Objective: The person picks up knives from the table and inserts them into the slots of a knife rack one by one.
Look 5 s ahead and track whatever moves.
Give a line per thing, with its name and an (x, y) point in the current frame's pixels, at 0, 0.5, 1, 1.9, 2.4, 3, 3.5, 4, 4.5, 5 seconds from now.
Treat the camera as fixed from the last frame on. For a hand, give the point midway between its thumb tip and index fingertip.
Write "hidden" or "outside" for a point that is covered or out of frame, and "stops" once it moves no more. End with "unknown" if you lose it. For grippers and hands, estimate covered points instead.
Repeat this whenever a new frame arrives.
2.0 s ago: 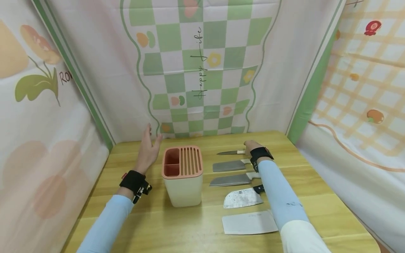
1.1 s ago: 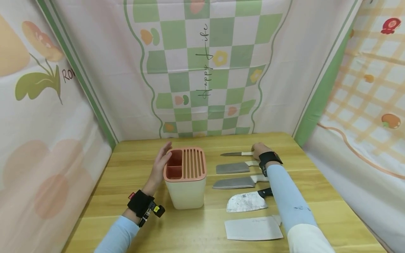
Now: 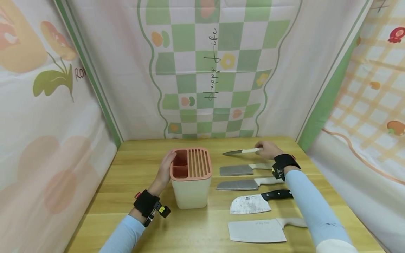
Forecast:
small cream-handled paring knife: (242, 152) (241, 145) (240, 139) (224, 112) (202, 127) (193, 138) (188, 147) (189, 150) stops
right hand: (262, 150) (254, 140) (249, 125) (225, 111) (205, 120) (195, 133) (188, 148) (190, 151) (191, 153) (196, 145)

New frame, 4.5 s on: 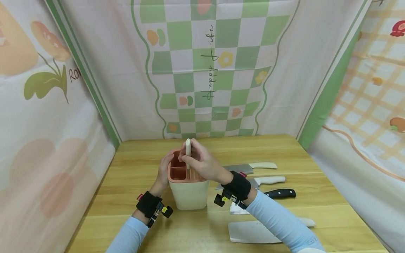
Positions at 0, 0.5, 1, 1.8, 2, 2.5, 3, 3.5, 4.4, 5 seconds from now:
small cream-handled cleaver: (245, 168) (245, 168) (245, 168) (245, 168) (245, 168) (245, 168) (244, 168) (244, 168) (242, 163) (240, 156)
right hand: (188, 155) (194, 146) (208, 145) (248, 151) (256, 154) (267, 161) (273, 165) (272, 167) (274, 157) (270, 147)

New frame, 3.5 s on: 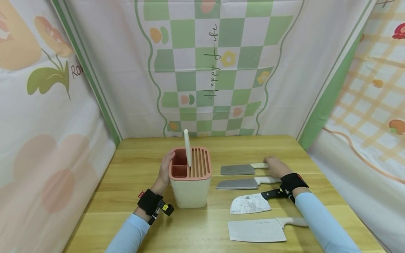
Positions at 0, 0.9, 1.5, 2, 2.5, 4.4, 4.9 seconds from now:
small cream-handled cleaver: (246, 168) (245, 163) (244, 157) (245, 157) (244, 155) (237, 143) hidden
right hand: (273, 167) (275, 157) (272, 147) (269, 141) (265, 136) (251, 107) unknown

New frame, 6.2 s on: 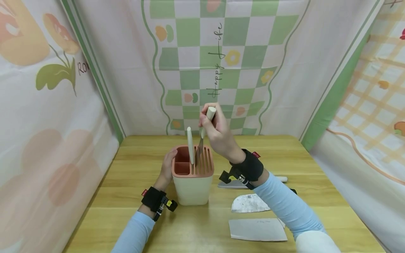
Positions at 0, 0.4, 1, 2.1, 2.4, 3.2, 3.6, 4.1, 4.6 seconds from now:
small cream-handled cleaver: hidden (201, 143) (198, 149) (198, 154) stops
white-handled santoku knife: (240, 184) (240, 184) (240, 184) (240, 184) (240, 184) (240, 184) (240, 184) (240, 184) (251, 182)

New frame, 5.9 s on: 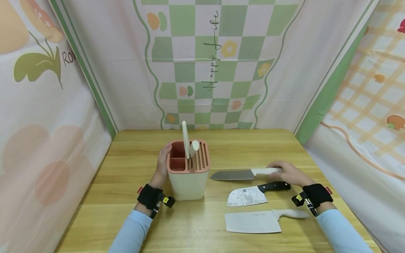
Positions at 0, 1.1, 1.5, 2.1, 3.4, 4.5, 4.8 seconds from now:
white-handled santoku knife: (247, 174) (249, 163) (252, 165) (262, 151) (234, 121) (212, 130) (209, 135)
right hand: (275, 172) (277, 151) (274, 146) (275, 130) (259, 77) (231, 95) (224, 105)

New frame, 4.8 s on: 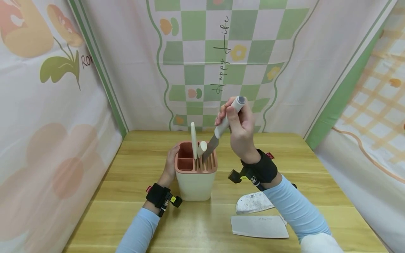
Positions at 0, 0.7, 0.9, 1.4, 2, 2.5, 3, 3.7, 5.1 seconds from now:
white-handled santoku knife: (217, 137) (210, 145) (208, 149) stops
black-handled cleaver: (260, 201) (260, 201) (260, 201) (260, 201) (260, 201) (260, 201) (260, 201) (269, 195) (271, 182)
right hand: (233, 108) (218, 129) (215, 133) (213, 135) (218, 139) (245, 154) (275, 176) (290, 191) (293, 178)

